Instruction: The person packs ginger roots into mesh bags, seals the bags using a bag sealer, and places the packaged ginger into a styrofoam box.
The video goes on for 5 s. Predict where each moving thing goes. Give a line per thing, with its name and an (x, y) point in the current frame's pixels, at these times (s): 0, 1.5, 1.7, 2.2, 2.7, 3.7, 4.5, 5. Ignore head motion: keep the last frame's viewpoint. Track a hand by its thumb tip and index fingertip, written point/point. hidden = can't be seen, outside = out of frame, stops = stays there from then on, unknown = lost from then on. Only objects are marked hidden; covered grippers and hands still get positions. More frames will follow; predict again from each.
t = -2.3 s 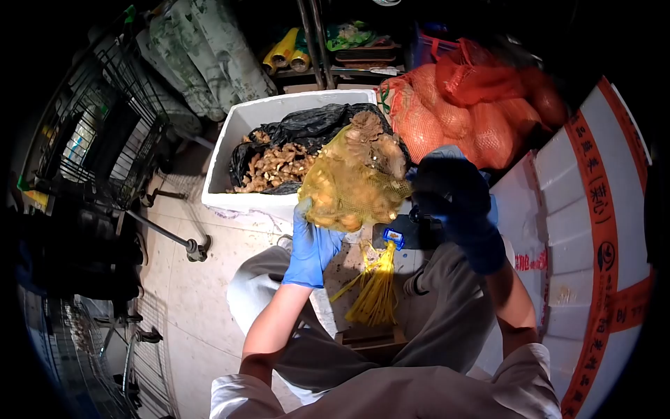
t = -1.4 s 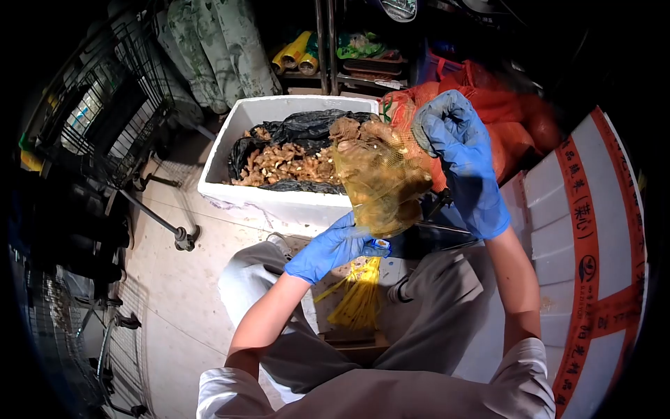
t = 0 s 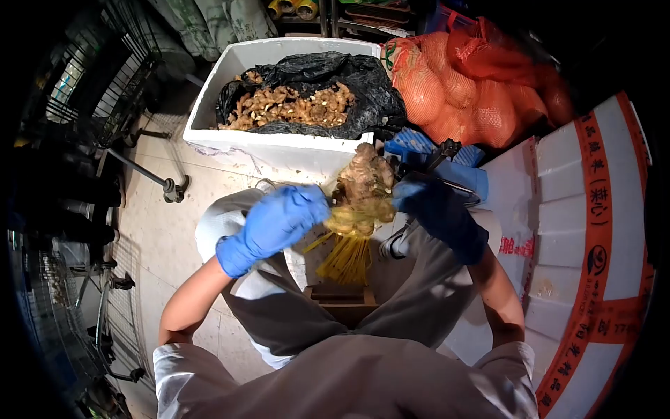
large ginger root: (363, 191) (354, 182) (350, 178) (350, 178) (329, 157) (402, 157) (440, 145) (430, 142)
yellow mesh bag: (356, 215) (347, 201) (343, 191) (346, 188) (337, 151) (412, 150) (443, 147) (440, 142)
left hand: (317, 220)/(329, 210) (308, 194)/(304, 189) (298, 180)/(300, 168) (288, 173)/(299, 165) (309, 123)/(292, 98) (438, 80)/(433, 60) (400, 174)/(399, 160) (361, 162)/(366, 163)
right hand: (402, 205)/(400, 199) (407, 189)/(401, 173) (407, 181)/(402, 168) (419, 174)/(422, 166) (447, 107)/(450, 100) (474, 92)/(479, 68) (494, 107)/(501, 84) (530, 115)/(525, 102)

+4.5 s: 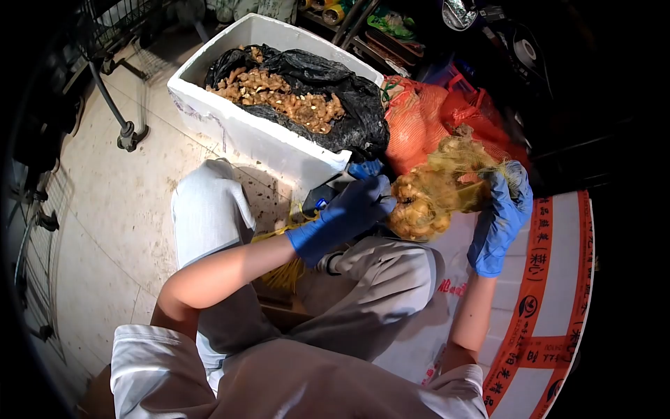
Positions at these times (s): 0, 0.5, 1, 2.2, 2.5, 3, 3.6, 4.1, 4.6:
large ginger root: (440, 189) (429, 182) (423, 179) (323, 110) (322, 113) (336, 118) (348, 145) (352, 167) (301, 233)
yellow mesh bag: (442, 191) (437, 186) (426, 182) (330, 105) (323, 107) (337, 108) (357, 138) (357, 165) (303, 231)
left hand: (390, 199)/(390, 187) (355, 177)/(356, 179) (360, 139)/(377, 150) (280, 94)/(334, 101) (287, 94)/(332, 99) (302, 115)/(332, 121) (336, 166)/(345, 155) (349, 185)/(357, 172) (289, 221)/(289, 218)
right hand: (498, 178)/(507, 164) (514, 190)/(514, 179) (493, 176)/(497, 156) (342, 194)/(339, 178) (348, 195)/(348, 181) (364, 151)/(384, 136) (397, 157)/(392, 155) (381, 170)/(381, 167) (303, 223)/(306, 223)

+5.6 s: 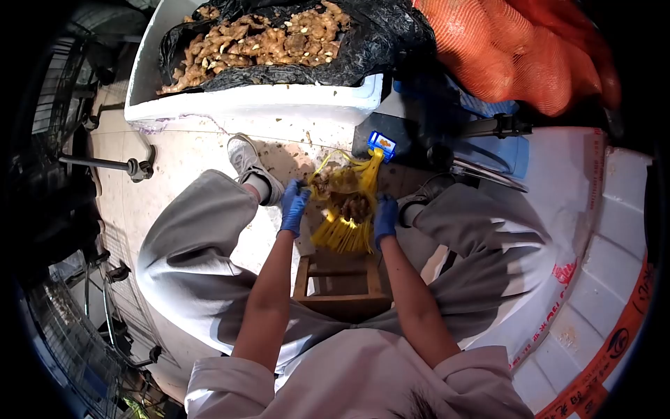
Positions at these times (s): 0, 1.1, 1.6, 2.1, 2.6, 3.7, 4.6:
large ginger root: (343, 201) (340, 201) (343, 204) (328, 207) (297, 237) (314, 189) (332, 166)
yellow mesh bag: (341, 194) (343, 194) (352, 197) (367, 180) (397, 174) (399, 113) (399, 113)
left hand: (303, 187)/(304, 186) (316, 201)/(309, 206) (334, 191)/(330, 192) (312, 198)/(320, 190) (273, 211)/(278, 198) (312, 179)/(310, 184) (319, 138)/(307, 152)
right hand: (381, 194)/(379, 196) (363, 171)/(366, 176) (358, 180)/(358, 175) (400, 177)/(393, 178) (442, 166)/(436, 161) (383, 144)/(392, 138) (393, 146)/(397, 142)

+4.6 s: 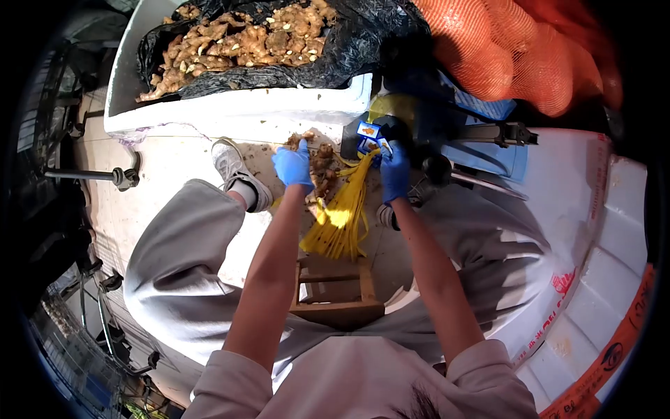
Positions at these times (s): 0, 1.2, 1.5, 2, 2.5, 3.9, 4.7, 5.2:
yellow mesh bag: (375, 157) (350, 340) (364, 338) (359, 337) (347, 318) (306, 262) (310, 266) (294, 272)
left hand: (306, 141)/(294, 155) (314, 354)/(309, 340) (341, 335)/(326, 339) (330, 347)/(336, 323) (348, 333)/(350, 314) (257, 266)/(244, 250) (248, 270)/(251, 256) (247, 276)/(243, 256)
right hand: (384, 149)/(388, 144) (350, 336)/(347, 327) (390, 338)/(384, 324) (362, 301)/(365, 296) (341, 287)/(341, 273) (341, 240)/(345, 214) (352, 245)/(345, 233) (344, 261)/(331, 239)

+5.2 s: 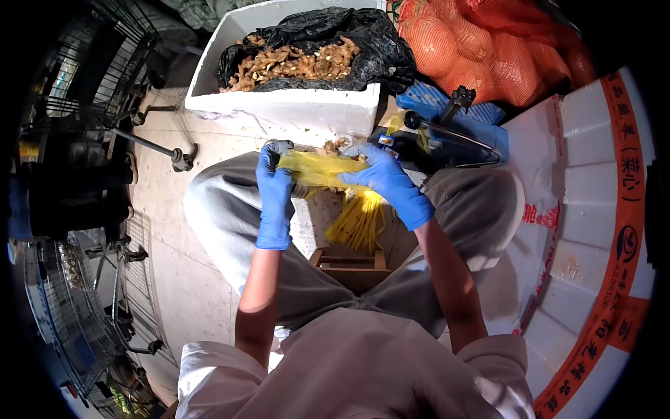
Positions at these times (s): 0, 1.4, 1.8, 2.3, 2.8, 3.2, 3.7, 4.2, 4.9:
large ginger root: (337, 153) (337, 153) (337, 153) (337, 153) (337, 153) (337, 153) (337, 153) (335, 152) (297, 146)
yellow mesh bag: (321, 170) (340, 183) (346, 190) (360, 213) (280, 172) (254, 148) (241, 150) (246, 136) (235, 160)
left hand: (291, 165)/(293, 149) (310, 195)/(326, 186) (326, 203)/(344, 196) (388, 234)/(390, 192) (288, 117)/(297, 116) (282, 119)/(286, 113) (261, 127)/(261, 118) (269, 116)/(269, 106) (248, 137)/(253, 116)
right hand: (354, 168)/(347, 155) (363, 168)/(354, 156) (368, 167)/(355, 151) (327, 210)/(314, 200) (313, 214)/(309, 208) (320, 215)/(326, 217) (335, 161)/(342, 153) (339, 151)/(343, 151) (385, 117)/(368, 108)

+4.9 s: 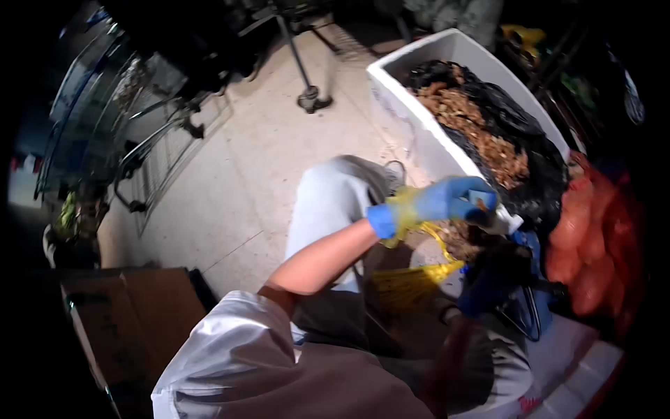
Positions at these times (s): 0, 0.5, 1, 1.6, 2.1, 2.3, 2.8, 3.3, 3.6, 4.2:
large ginger root: (466, 236) (568, 261) (558, 218) (559, 250) (466, 379) (467, 381) (485, 368) (475, 360) (503, 307) (486, 274)
yellow mesh bag: (429, 206) (448, 218) (458, 222) (448, 236) (426, 305) (423, 306) (428, 291) (419, 290) (422, 280) (427, 277)
left hand: (463, 209)/(475, 192) (471, 242)/(501, 199) (508, 215)/(516, 176) (490, 207)/(513, 208) (441, 312)/(463, 317) (437, 316)/(450, 331) (456, 313)/(487, 299) (444, 292)/(466, 286) (449, 248)/(472, 249) (431, 239)/(448, 216)
right hand: (523, 270)/(522, 255) (585, 251)/(594, 251) (561, 194)/(578, 197) (569, 322)/(576, 308) (463, 270)/(452, 261) (422, 282)/(412, 274) (474, 254)/(463, 255) (476, 284)/(466, 281) (471, 295)/(461, 284) (473, 315)/(462, 297)

